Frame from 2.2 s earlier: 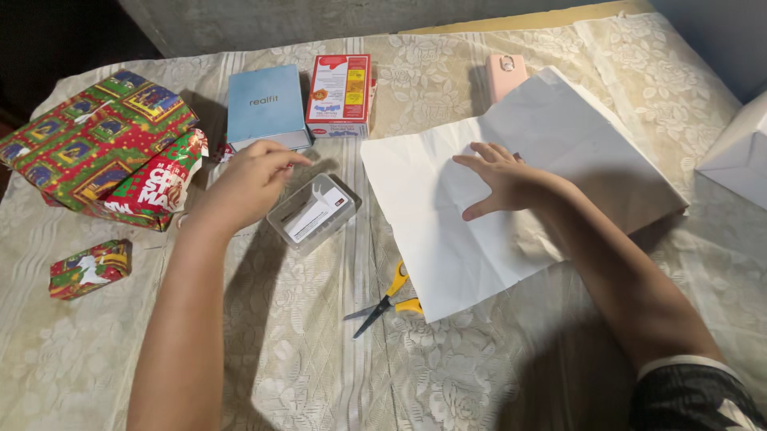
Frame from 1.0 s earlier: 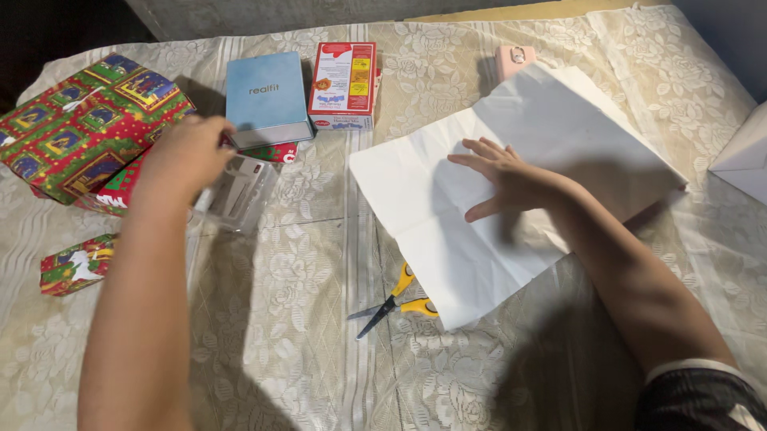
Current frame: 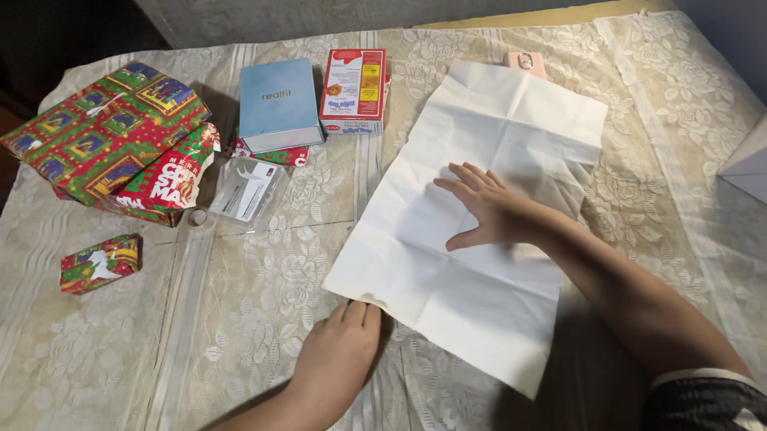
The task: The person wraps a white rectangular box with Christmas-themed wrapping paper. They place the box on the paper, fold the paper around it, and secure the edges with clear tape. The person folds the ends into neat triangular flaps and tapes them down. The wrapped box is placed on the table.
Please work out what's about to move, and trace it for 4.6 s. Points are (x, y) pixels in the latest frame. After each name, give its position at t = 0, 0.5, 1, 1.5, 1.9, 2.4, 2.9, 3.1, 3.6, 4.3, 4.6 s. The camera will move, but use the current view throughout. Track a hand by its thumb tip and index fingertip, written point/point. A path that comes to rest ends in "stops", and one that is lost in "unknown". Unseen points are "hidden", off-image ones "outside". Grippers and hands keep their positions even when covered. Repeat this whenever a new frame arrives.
yellow-handled scissors: hidden hidden (348, 267) (332, 151) (362, 146) (351, 166) stops
Christmas wrapping paper sheet: (477, 221) (482, 248) (508, 253) (484, 273) (484, 273) (484, 273) (484, 273) (484, 273) (484, 273) (484, 273) (475, 301)
white IPL box: (750, 163) (750, 163) (750, 163) (750, 163) (750, 163) (740, 124) (719, 99) (646, 86) (487, 201) (466, 212) (470, 212)
left hand: (360, 339)/(365, 317) (355, 334)/(359, 314) (317, 309)/(307, 292) (316, 178)/(314, 173) (370, 185)/(368, 166) (405, 226)/(398, 203) (396, 222)/(391, 196) (393, 221)/(390, 198) (393, 226)/(397, 202) (393, 226)/(395, 203) (398, 227)/(387, 185)
right hand: (453, 252)/(437, 180) (472, 288)/(420, 208) (474, 291)/(427, 213) (512, 186)/(524, 116) (725, 115)/outside (696, 138)/outside (700, 110)/outside (678, 114)/(709, 40) (471, 234)/(517, 165) (492, 245)/(468, 216) (484, 251)/(480, 172)

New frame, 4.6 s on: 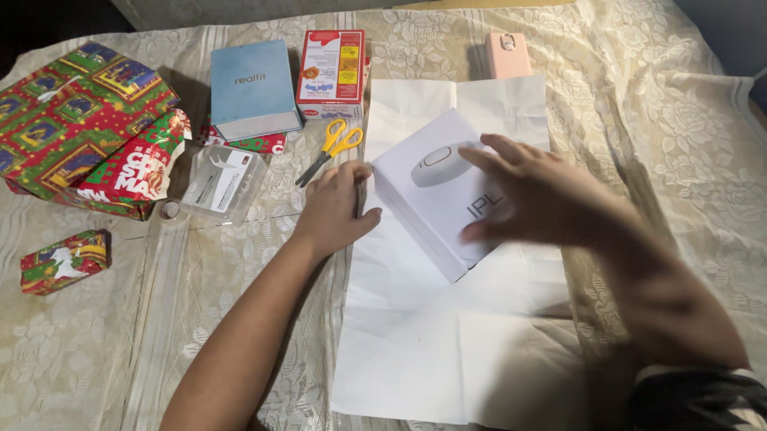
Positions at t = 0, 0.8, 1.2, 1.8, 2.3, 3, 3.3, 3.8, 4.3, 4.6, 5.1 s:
Christmas wrapping paper sheet: (455, 285) (461, 265) (461, 267) (453, 266) (458, 199) (438, 211) (416, 224) (420, 224) (401, 222) (392, 225) (389, 230)
white IPL box: (449, 194) (471, 192) (465, 196) (471, 196) (436, 146) (436, 161) (435, 168) (438, 199) (423, 200) (436, 211) (429, 246)
left hand: (379, 213)/(365, 170) (370, 219)/(374, 184) (366, 215)/(366, 196) (419, 229)/(423, 177) (383, 183)/(398, 152) (400, 214)/(368, 159) (368, 217)/(380, 166) (372, 214)/(390, 169) (350, 205)/(368, 169) (360, 218)/(384, 179) (383, 234)/(383, 202)
right hand: (466, 234)/(459, 153) (507, 259)/(434, 192) (512, 270)/(444, 197) (478, 420)/(466, 387) (477, 167)/(477, 147) (453, 190)/(470, 191) (429, 212)/(452, 217) (513, 192)/(525, 156) (534, 169)/(522, 152) (492, 151)/(494, 136) (446, 182)/(444, 174)

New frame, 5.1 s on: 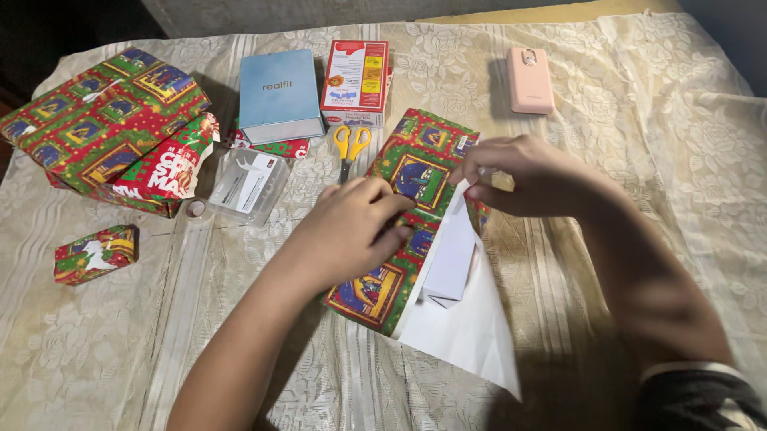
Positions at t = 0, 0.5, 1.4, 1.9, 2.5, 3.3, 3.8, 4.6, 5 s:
left hand: (407, 238)/(406, 207) (450, 294)/(421, 210) (394, 262)/(390, 245) (387, 257)/(376, 248) (397, 239)/(388, 228) (406, 263)/(390, 211) (400, 278)/(397, 213) (399, 286)/(401, 221) (394, 272)/(404, 220)
right hand: (469, 190)/(467, 182) (481, 192)/(481, 179) (517, 175)/(513, 179) (446, 237)/(448, 208) (447, 228)/(445, 200) (420, 241)/(442, 165) (419, 254)/(433, 178) (283, 239)/(250, 215) (250, 233)/(232, 228)

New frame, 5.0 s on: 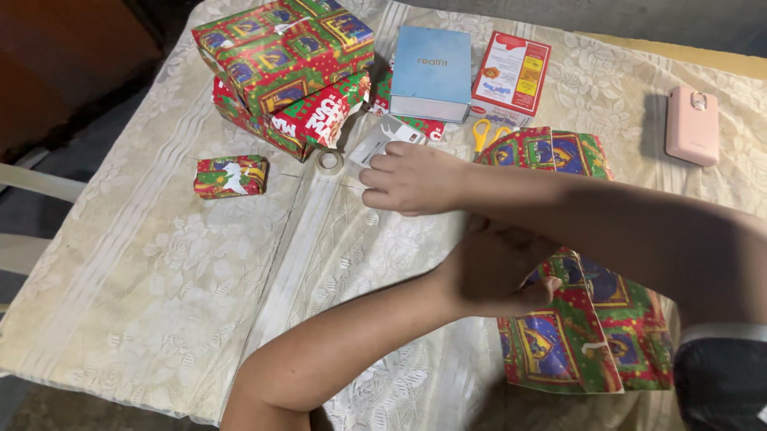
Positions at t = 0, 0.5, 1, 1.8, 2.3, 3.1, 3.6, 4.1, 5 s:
Christmas wrapping paper sheet: (569, 263) (569, 267) (572, 270) (576, 272) stops
left hand: (540, 288)/(566, 240) (545, 295)/(567, 237) (546, 298)/(568, 241) (545, 296)/(567, 238) (554, 297)/(565, 242) (555, 307)/(566, 259) (552, 305)/(565, 259) (552, 305)/(564, 257) (554, 304)/(567, 228)
right hand: (392, 203)/(381, 194) (390, 192)/(391, 178) (388, 175)/(389, 163) (388, 165)/(384, 149) (530, 172)/(535, 148) (585, 211)/(586, 203) (585, 236)/(585, 217) (583, 246)/(577, 222) (619, 329)/(587, 261)

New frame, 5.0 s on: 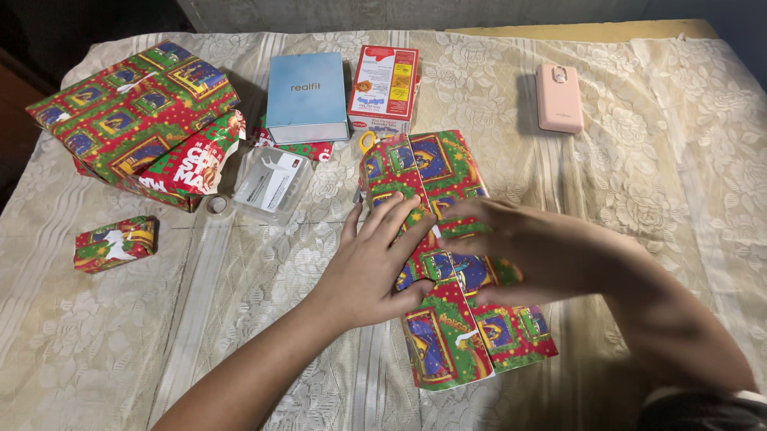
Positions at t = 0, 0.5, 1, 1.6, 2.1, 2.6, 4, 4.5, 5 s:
Christmas wrapping paper sheet: (446, 257) (453, 240) (474, 167) (478, 167) (474, 161) (479, 160) (477, 157) stops
left hand: (429, 291)/(427, 217) (423, 259)/(390, 203) (419, 243)/(420, 204) (440, 240)/(456, 214) (435, 237)/(451, 209) (432, 236)/(442, 198) (440, 221)/(456, 198) (436, 216)/(438, 194) (437, 215)/(441, 198)
right hand: (484, 301)/(444, 245) (481, 283)/(469, 203) (499, 176)/(495, 128) (529, 233)/(516, 192) (514, 227)/(521, 209) (527, 245)/(539, 206) (559, 222)/(549, 194) (509, 210)/(515, 164) (501, 215)/(524, 162)

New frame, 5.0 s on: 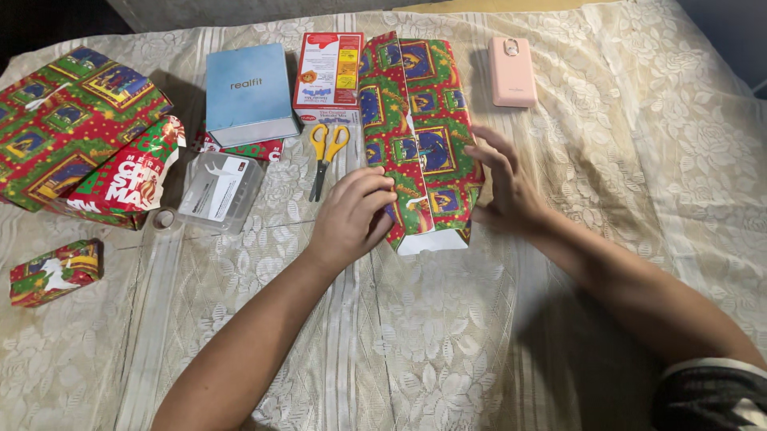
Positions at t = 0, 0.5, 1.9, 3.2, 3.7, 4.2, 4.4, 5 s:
left hand: (391, 212)/(389, 195) (391, 212)/(401, 180) (392, 216)/(398, 177) (397, 210)/(392, 214) (391, 234)/(380, 224) (405, 279)/(405, 234) (403, 285)/(412, 238) (382, 213)/(382, 187)
right hand: (457, 204)/(471, 147) (452, 199)/(467, 151) (448, 210)/(463, 153) (446, 210)/(485, 129) (481, 239)/(477, 221) (463, 264)/(446, 229) (465, 271)/(431, 240) (482, 186)/(491, 174)

